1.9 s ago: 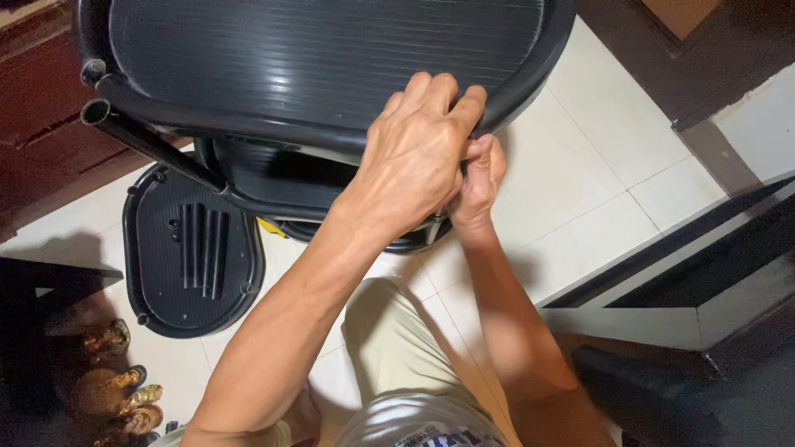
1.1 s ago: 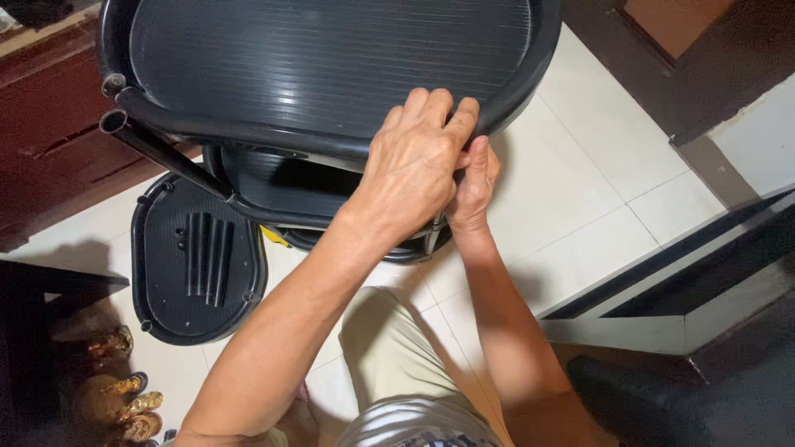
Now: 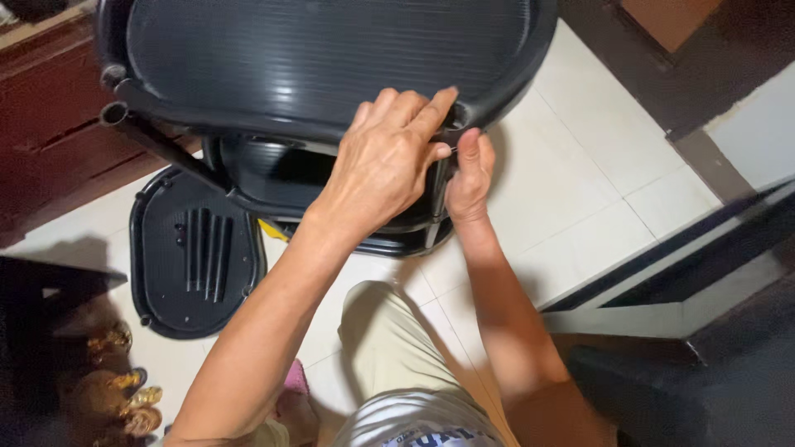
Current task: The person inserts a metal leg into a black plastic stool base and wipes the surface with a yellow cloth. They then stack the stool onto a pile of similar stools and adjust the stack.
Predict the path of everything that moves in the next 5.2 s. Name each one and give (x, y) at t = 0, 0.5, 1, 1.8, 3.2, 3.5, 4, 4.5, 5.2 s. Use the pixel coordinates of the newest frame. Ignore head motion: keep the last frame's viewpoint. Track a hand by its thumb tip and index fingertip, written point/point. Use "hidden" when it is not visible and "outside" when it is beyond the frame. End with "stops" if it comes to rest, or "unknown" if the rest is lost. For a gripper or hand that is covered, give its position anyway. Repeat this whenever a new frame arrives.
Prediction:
black plastic tiered tray rack: (325, 60) (323, 55) (308, 50) (305, 55) (311, 65) (307, 62) (303, 64) (309, 72) (295, 81)
left hand: (444, 150)/(449, 92) (414, 149)/(409, 109) (434, 148)/(457, 78) (448, 140)/(462, 49) (492, 50)/outside (461, 134)/(453, 68) (461, 134)/(456, 78) (309, 142)/(292, 96) (332, 160)/(310, 121)
right hand: (480, 131)/(445, 120) (485, 122)/(475, 101) (448, 159)/(460, 69) (430, 131)/(488, 55) (436, 138)/(516, 61) (476, 127)/(494, 58) (434, 124)/(469, 61) (449, 114)/(445, 78) (336, 157)/(303, 110)

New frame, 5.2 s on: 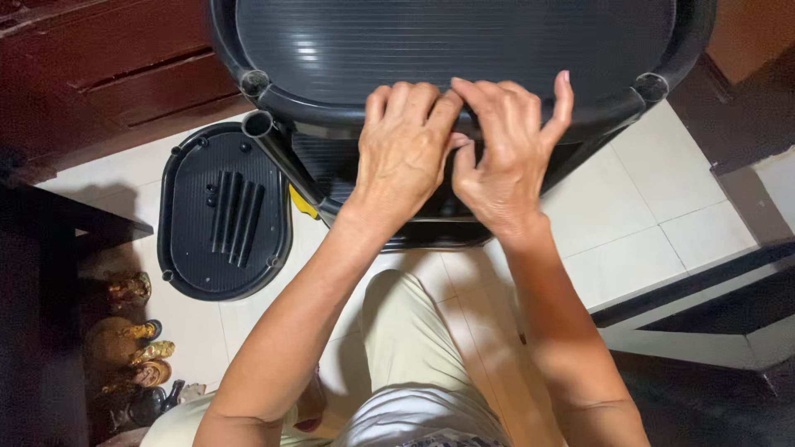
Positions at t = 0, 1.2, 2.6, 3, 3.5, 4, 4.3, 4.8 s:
black plastic tiered tray rack: (453, 52) (464, 64) (439, 65) (443, 60) (446, 52) (443, 49) (439, 44) (438, 44)
black tube leg: (289, 164) (289, 164) (289, 164) (405, 206) stops
left hand: (464, 138)/(457, 95) (351, 162)/(336, 152) (356, 150)/(358, 103) (378, 156)/(384, 116) (382, 126)/(386, 90) (393, 122)/(399, 83) (390, 128)/(394, 86) (390, 128)/(392, 86)
right hand: (467, 135)/(460, 82) (535, 122)/(512, 80) (430, 159)/(419, 119) (395, 197)/(411, 123) (391, 187)/(432, 89) (392, 178)/(433, 86) (388, 179)/(429, 97) (392, 174)/(435, 94)

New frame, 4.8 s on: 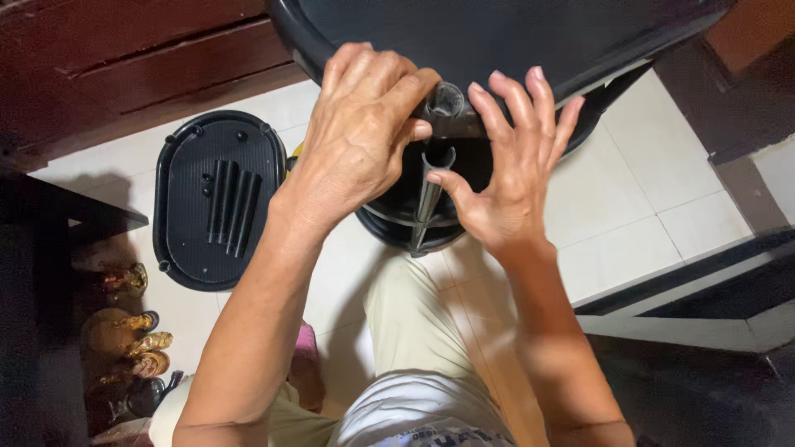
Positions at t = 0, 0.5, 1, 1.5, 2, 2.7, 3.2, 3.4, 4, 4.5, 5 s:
black plastic tiered tray rack: (484, 35) (495, 37) (497, 34) (494, 37) (493, 36) (491, 42) (505, 40) (512, 42) (513, 37) (527, 10) outside
left hand: (424, 122)/(432, 77) (438, 127)/(447, 83) (440, 133)/(446, 85) (432, 134)/(443, 89) (432, 136)/(445, 93) (434, 130)/(445, 94) (440, 136)/(451, 95) (440, 139)/(449, 96) (450, 152)/(452, 100) (461, 139)/(455, 95) (445, 129)/(442, 79)
right hand: (419, 170)/(474, 89) (431, 192)/(471, 87) (429, 178)/(472, 91) (427, 181)/(475, 99) (437, 170)/(480, 109) (445, 162)/(479, 107) (444, 159)/(477, 107) (439, 170)/(471, 88) (431, 196)/(467, 90) (437, 183)/(467, 100) (427, 172)/(459, 93)

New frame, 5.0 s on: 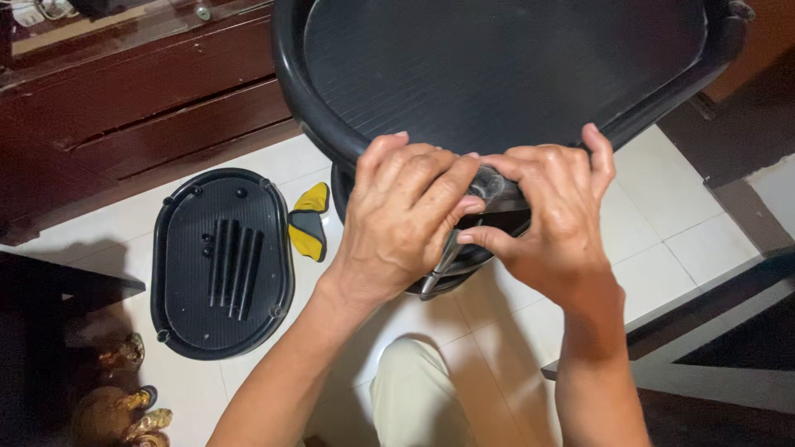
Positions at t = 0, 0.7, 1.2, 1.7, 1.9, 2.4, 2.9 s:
black plastic tiered tray rack: (503, 75) (436, 72) (454, 42) (501, 70) (521, 99) (492, 172) (493, 181)
black tube leg: (445, 261) (476, 260) stops
yellow and gray cloth: (308, 222) (310, 219) (319, 215) (250, 44) outside (528, 48) (548, 76)
left hand: (481, 203)/(475, 158) (327, 230)/(325, 225) (328, 240)/(325, 232) (223, 53)/(212, 45) (354, 15)/outside (525, 157)/(555, 108) (548, 125)/(575, 83)
right hand: (459, 239)/(486, 164) (446, 151)/(469, 128) (471, 147)/(491, 127) (492, 205)/(505, 181) (511, 224)/(519, 201) (503, 251)/(521, 234) (496, 275)/(512, 254)

